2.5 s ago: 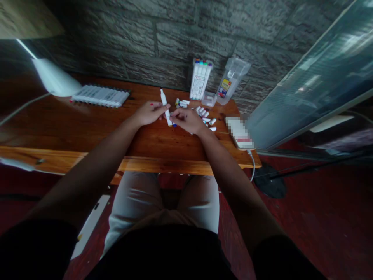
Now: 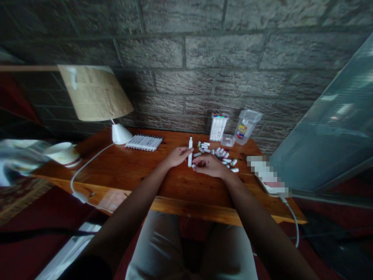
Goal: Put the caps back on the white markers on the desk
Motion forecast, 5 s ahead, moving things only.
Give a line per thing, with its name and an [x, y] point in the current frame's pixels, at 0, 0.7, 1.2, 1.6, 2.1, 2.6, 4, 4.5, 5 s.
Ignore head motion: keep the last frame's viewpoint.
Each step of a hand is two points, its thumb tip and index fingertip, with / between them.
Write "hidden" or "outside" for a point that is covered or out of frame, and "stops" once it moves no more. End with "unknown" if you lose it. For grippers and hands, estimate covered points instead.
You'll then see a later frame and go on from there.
white marker: [191, 152] [190, 152] [184, 143] [187, 143] [191, 147] stops
white cap with blue end: [194, 166] [196, 159] [196, 155] stops
left hand: [194, 149]/[188, 157] [195, 149]/[189, 157] [188, 140]/[185, 146] [190, 145]/[188, 148] [193, 150]/[191, 153] [191, 150]/[191, 149] [193, 152]/[191, 155] stops
right hand: [194, 169]/[191, 167] [197, 157]/[196, 157] [198, 156]/[198, 154] [196, 156]/[197, 152] [201, 149]/[201, 149] [206, 151]/[204, 149] [204, 148]/[203, 146] [207, 153]/[203, 150] [221, 143]/[219, 138]

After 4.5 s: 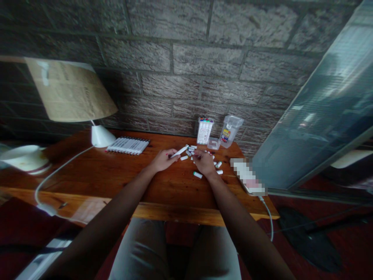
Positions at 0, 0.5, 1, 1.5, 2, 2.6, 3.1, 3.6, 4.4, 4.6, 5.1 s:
white marker: [180, 152] [180, 151] [180, 151] [180, 151] [180, 151] [180, 152] [171, 145] [175, 148] [177, 148] [176, 147] [175, 144]
left hand: [180, 156]/[179, 158] [180, 156]/[179, 158] [180, 156]/[179, 159] [180, 156]/[179, 159] [179, 156]/[178, 159] [180, 156]/[178, 159] [173, 148]/[173, 151] [176, 151]/[175, 154] [178, 152]/[177, 154] [178, 151]/[177, 153] [176, 148]/[176, 150]
right hand: [194, 156]/[190, 153] [207, 146]/[206, 142] [229, 144]/[226, 141] [227, 144]/[221, 142] [236, 145]/[222, 143] [236, 136]/[225, 139] [211, 144]/[208, 144] [195, 146]/[190, 144] [198, 153]/[193, 152] [197, 151]/[193, 148] [195, 145]/[191, 143]

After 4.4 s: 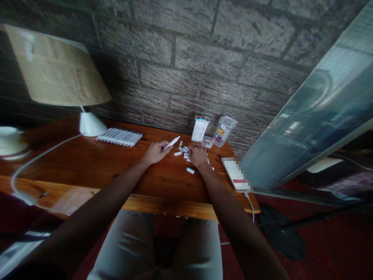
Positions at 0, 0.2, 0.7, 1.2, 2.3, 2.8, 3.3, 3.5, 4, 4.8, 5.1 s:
white marker: [171, 143] [170, 142] [170, 139] [171, 143] [157, 135] [171, 142] stops
white cap with blue end: [178, 154] [178, 154] [178, 154] [178, 154] [159, 172] [178, 162] [178, 162] [178, 162] [172, 162] hidden hidden
white cap with yellow end: [181, 149] [181, 149] [181, 149] [181, 149] [160, 161] [176, 154] [176, 154] [176, 154] hidden hidden hidden
white marker cap: hidden hidden hidden hidden hidden hidden [190, 149] [194, 145] stops
left hand: [172, 147]/[171, 149] [172, 146]/[171, 148] [171, 143]/[170, 145] [171, 146]/[170, 149] [160, 138]/[160, 140] [170, 146]/[169, 148] [172, 148]/[171, 150] [171, 147]/[171, 149] [170, 144]/[169, 146] [171, 146]/[170, 149] [172, 147]/[171, 147]
right hand: [191, 150]/[187, 148] [191, 147]/[187, 144] [190, 141]/[186, 139] [193, 150]/[191, 148] [158, 171]/[156, 168] [192, 146]/[190, 146] [191, 149]/[190, 148] [194, 147]/[192, 143] [169, 162]/[168, 160] [193, 143]/[192, 142] [193, 142]/[193, 142]

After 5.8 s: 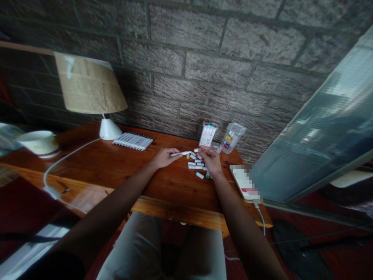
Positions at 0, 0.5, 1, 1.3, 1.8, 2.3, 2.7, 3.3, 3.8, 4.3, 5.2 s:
white marker: [181, 154] [182, 153] [182, 154] [183, 156] [184, 156] [194, 152] [194, 152] [210, 158] [211, 161] [210, 162] [209, 164]
white marker cap: [197, 150] [195, 152] [192, 154] [193, 156] [196, 156] [206, 147] [205, 145] [217, 146] [219, 149] [218, 150] [217, 153]
right hand: [198, 149]/[200, 147] [196, 151]/[197, 150] [192, 154]/[192, 152] [188, 159]/[188, 156] [189, 157]/[189, 155] [199, 147]/[199, 150] [198, 148]/[199, 144] [218, 143]/[215, 147] [222, 144]/[218, 151] [219, 144]/[218, 152] [219, 144]/[217, 154]

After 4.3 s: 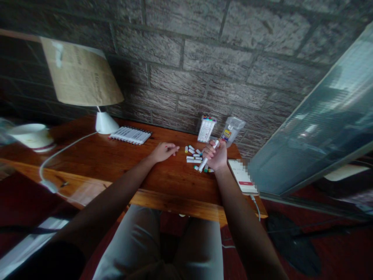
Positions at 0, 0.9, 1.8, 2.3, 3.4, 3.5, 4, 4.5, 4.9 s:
white marker: [209, 156] [207, 158] [205, 153] [191, 153] [192, 148] [192, 148] [193, 149] [188, 150] [190, 141]
white marker cap: [216, 144] [216, 147] [214, 146] [206, 147] [203, 146] [203, 145] [204, 147] [198, 154] hidden
left hand: [180, 148]/[175, 155] [179, 148]/[175, 155] [180, 148]/[175, 155] [180, 147]/[175, 155] [181, 151]/[178, 152] [181, 151]/[178, 152] [181, 151]/[178, 153] [177, 143]/[175, 146] [173, 138]/[176, 145]
right hand: [218, 138]/[216, 146] [217, 138]/[215, 148] [216, 135]/[212, 145] [197, 140]/[200, 145] [195, 142]/[197, 146] [195, 142]/[197, 147] [195, 143]/[197, 147] [187, 152]/[189, 152] [192, 147]/[189, 150]

